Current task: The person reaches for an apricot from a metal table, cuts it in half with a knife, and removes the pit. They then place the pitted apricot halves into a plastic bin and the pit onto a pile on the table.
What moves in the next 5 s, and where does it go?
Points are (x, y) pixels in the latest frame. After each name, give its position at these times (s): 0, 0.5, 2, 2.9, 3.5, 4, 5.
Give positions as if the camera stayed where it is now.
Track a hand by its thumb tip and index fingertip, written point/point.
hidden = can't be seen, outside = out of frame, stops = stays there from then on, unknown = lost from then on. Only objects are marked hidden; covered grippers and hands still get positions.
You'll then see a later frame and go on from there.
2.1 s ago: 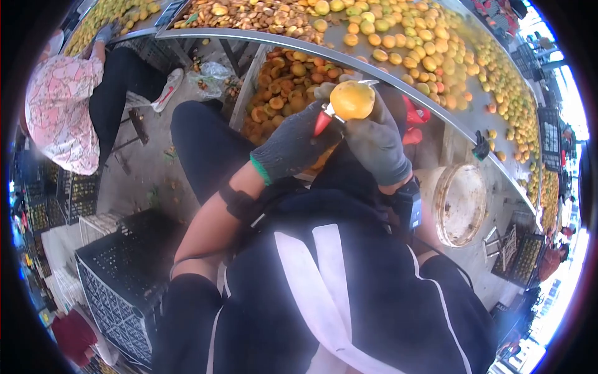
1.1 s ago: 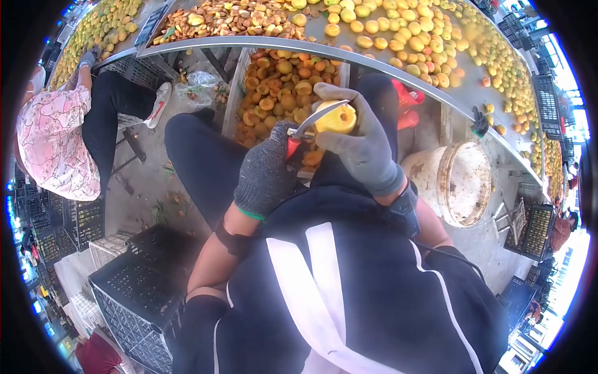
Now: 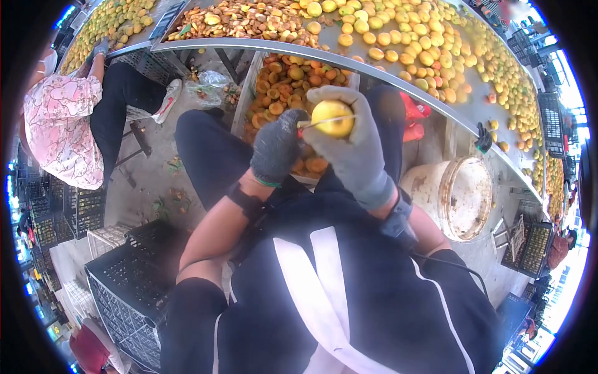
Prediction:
curved knife with red handle: (303, 126) (303, 120) (306, 137) (249, 111) (237, 84) (245, 101) (234, 112)
large yellow-orange apricot: (333, 119) (329, 112) (310, 149) (320, 154) (318, 148) (306, 164) (308, 166)
left hand: (300, 134)/(302, 114) (296, 133)/(297, 115) (328, 165)/(304, 121) (279, 121)/(289, 114) (261, 85)/(269, 82) (272, 93)/(285, 91) (268, 103)/(273, 114)
right hand: (311, 132)/(324, 93) (309, 123)/(323, 95) (329, 126)/(304, 138) (338, 128)/(313, 130) (317, 122)/(301, 134) (301, 146)/(288, 151) (299, 177)/(293, 154)

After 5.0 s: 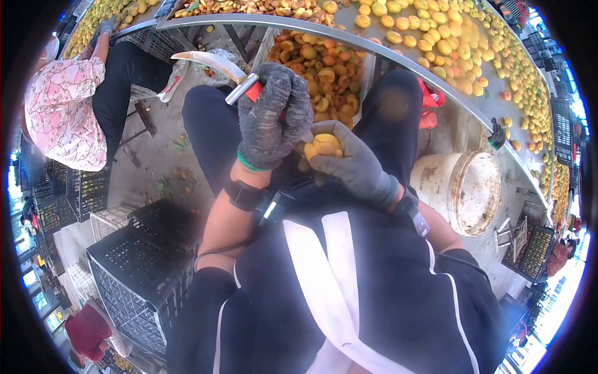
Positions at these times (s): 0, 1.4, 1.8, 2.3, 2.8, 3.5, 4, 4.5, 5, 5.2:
curved knife with red handle: (246, 86) (278, 99) (264, 89) (190, 69) (209, 91) (218, 92) (255, 91) (290, 90) (299, 92) (299, 92)
large yellow-orange apricot: (323, 149) (316, 169) (325, 156) (341, 123) (321, 22) (313, 39) hidden hidden hidden hidden
left hand: (284, 78)/(289, 90) (307, 103)/(311, 113) (295, 87)/(305, 97) (209, 57)/(224, 67) (225, 81)/(235, 86) (235, 83)/(245, 90) (276, 91)/(276, 98) (306, 98)/(303, 101) (315, 101)/(311, 106) (315, 102)/(310, 107)
right hand: (313, 160)/(307, 135) (303, 169)/(311, 153) (307, 167)/(320, 142) (347, 96)/(334, 102) (321, 4)/(318, 6) (310, 27)/(304, 20) (384, 43)/(380, 38) (422, 44)/(422, 37) (405, 26)/(401, 18) (404, 25)/(402, 15)

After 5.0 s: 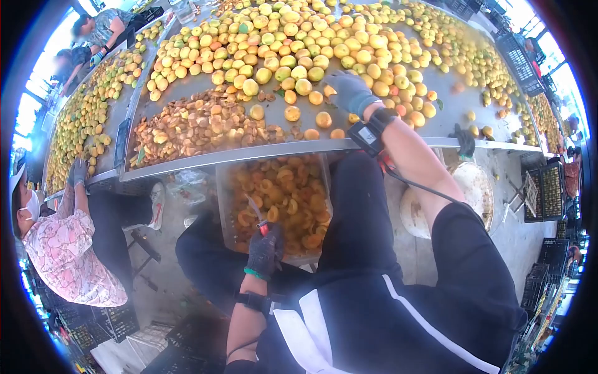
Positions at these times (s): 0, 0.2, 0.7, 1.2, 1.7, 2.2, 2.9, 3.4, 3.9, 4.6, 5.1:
curved knife with red handle: (263, 224) (263, 223) (276, 221) (290, 246) (281, 246) (287, 250) (290, 254) (296, 257) (295, 250) (246, 248) (287, 272)
small yellow apricot: hidden (329, 92) (305, 204) (305, 235) (302, 248) (307, 242) (308, 253) (312, 260) (315, 261) (322, 227) (326, 254)
left hand: (279, 227)/(278, 232) (280, 227)/(278, 232) (283, 227)/(271, 223) (290, 262)/(296, 248) (289, 262)/(273, 249) (299, 262)/(281, 254) (301, 265)/(283, 259) (305, 271)/(295, 260) (311, 263)/(304, 253) (284, 272)/(282, 256) (294, 287)/(283, 267)
right hand: (333, 98)/(326, 91) (331, 95)/(326, 84) (302, 204)/(288, 192) (299, 215)/(286, 226) (307, 225)/(288, 232) (314, 226)/(296, 227) (320, 233)/(299, 238) (322, 243)/(304, 244) (321, 258)/(312, 248) (328, 229)/(311, 214) (329, 264)/(308, 233)

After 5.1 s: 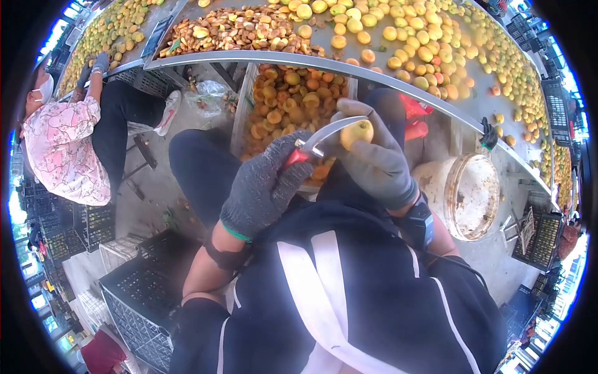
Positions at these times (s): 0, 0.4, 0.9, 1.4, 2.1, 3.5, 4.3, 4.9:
curved knife with red handle: (305, 150) (298, 167) (295, 177) (298, 166) (291, 133) (293, 176) (301, 167) (301, 155)
small yellow apricot: (356, 134) (343, 148) (338, 159) (328, 150) (304, 125) (334, 157) (327, 159) (317, 139)
left hand: (308, 168)/(301, 144) (303, 182)/(295, 159) (298, 188)/(293, 173) (304, 172)/(295, 159) (297, 149)/(284, 131) (304, 183)/(297, 156) (309, 174)/(301, 146) (316, 172)/(298, 141)
right hand: (357, 144)/(343, 107) (331, 169)/(330, 125) (322, 180)/(324, 144) (315, 169)/(315, 126) (290, 133)/(287, 107) (308, 183)/(315, 141) (292, 158)/(304, 141) (298, 138)/(295, 118)

